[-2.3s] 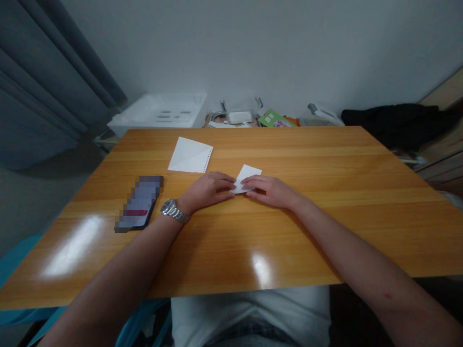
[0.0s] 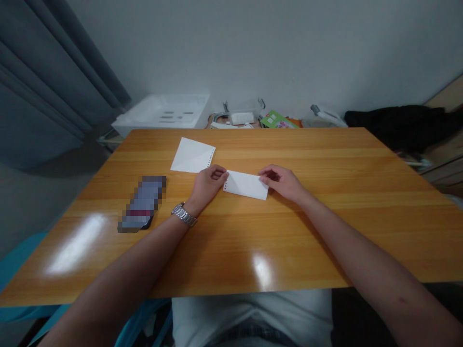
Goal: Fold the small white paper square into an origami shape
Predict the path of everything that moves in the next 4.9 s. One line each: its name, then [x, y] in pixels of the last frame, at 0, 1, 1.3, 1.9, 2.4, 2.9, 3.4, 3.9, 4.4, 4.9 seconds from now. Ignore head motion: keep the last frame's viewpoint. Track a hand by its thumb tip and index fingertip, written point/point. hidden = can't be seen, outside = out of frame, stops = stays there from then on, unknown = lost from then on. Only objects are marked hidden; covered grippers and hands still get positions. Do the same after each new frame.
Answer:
left hand: [229, 174]/[227, 174] [244, 201]/[249, 182] [241, 200]/[243, 181] [231, 186]/[233, 173] [232, 189]/[235, 172] [238, 198]/[238, 180] [240, 197]/[240, 182] [237, 187]/[240, 189] [240, 187]/[239, 188] [240, 189]/[244, 174]
right hand: [261, 179]/[259, 176] [251, 191]/[247, 173] [252, 193]/[248, 175] [251, 194]/[244, 183] [251, 200]/[243, 191] [253, 196]/[247, 185] [253, 192]/[247, 188] [253, 190]/[249, 187] [254, 183]/[253, 183] [252, 183]/[252, 182]

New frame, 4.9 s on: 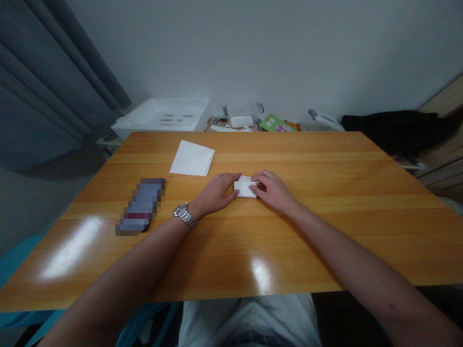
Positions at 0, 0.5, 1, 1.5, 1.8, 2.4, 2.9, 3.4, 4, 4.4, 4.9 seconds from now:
left hand: [238, 192]/[242, 177] [239, 194]/[244, 181] [239, 191]/[239, 182] [239, 191]/[237, 186] [237, 190]/[239, 182] [239, 181]/[237, 177] [241, 185]/[240, 178] [242, 186]/[235, 182] [240, 182]/[236, 185] [242, 189]/[240, 188] [239, 187]/[236, 187]

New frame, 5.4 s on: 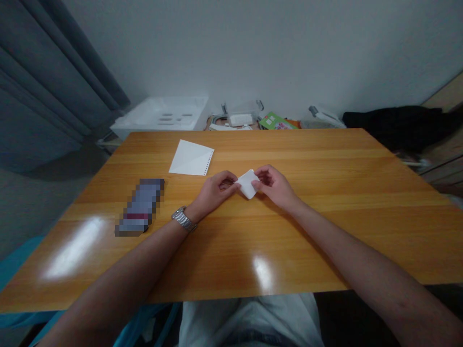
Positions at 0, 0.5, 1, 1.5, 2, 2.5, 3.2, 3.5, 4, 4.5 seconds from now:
small folded white paper: [248, 184] [248, 188] [249, 193] [250, 193] [250, 197] [246, 189] [245, 187] [245, 187] [245, 187] [243, 192]
left hand: [240, 186]/[237, 184] [241, 186]/[241, 181] [242, 184]/[242, 183] [243, 185]/[241, 185] [245, 187]/[243, 188] [239, 181]/[236, 183] [238, 179]/[238, 176] [238, 179]/[238, 177] [237, 178]/[236, 174] [240, 183]/[238, 183]
right hand: [252, 183]/[256, 176] [250, 183]/[251, 181] [249, 185]/[249, 185] [250, 182]/[250, 182] [249, 184]/[248, 185] [249, 183]/[249, 184] [251, 182]/[251, 181] [252, 181]/[250, 180] [251, 182]/[251, 183] [251, 186]/[249, 187]

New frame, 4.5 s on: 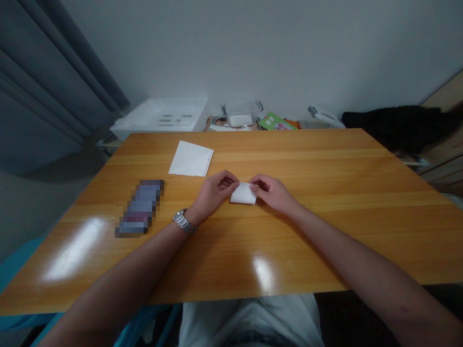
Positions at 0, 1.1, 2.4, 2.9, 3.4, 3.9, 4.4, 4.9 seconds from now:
small folded white paper: [243, 193] [243, 198] [245, 184] [245, 182] [245, 182] [242, 187] stops
left hand: [239, 184]/[238, 184] [242, 186]/[239, 188] [240, 182]/[239, 181] [238, 176]/[239, 181] stops
right hand: [250, 187]/[249, 187] [247, 190]/[247, 194] [253, 179]/[254, 181] [253, 178]/[254, 181] [252, 178]/[254, 181] [249, 183]/[252, 186] [252, 179]/[251, 184] [251, 179]/[251, 184]

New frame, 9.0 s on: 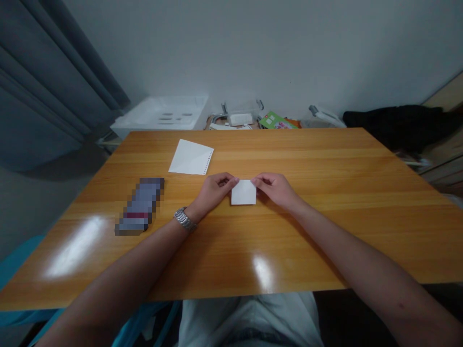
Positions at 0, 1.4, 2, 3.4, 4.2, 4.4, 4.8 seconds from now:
small folded white paper: [244, 192] [243, 182] [243, 187] [240, 182] [247, 178] stops
left hand: [240, 180]/[237, 186] [234, 174]/[237, 173] [239, 182]/[240, 175] [235, 176]/[230, 178] stops
right hand: [251, 180]/[252, 189] [251, 182]/[255, 187] [252, 181]/[252, 185] [250, 184]/[251, 191] [247, 186]/[244, 183] stops

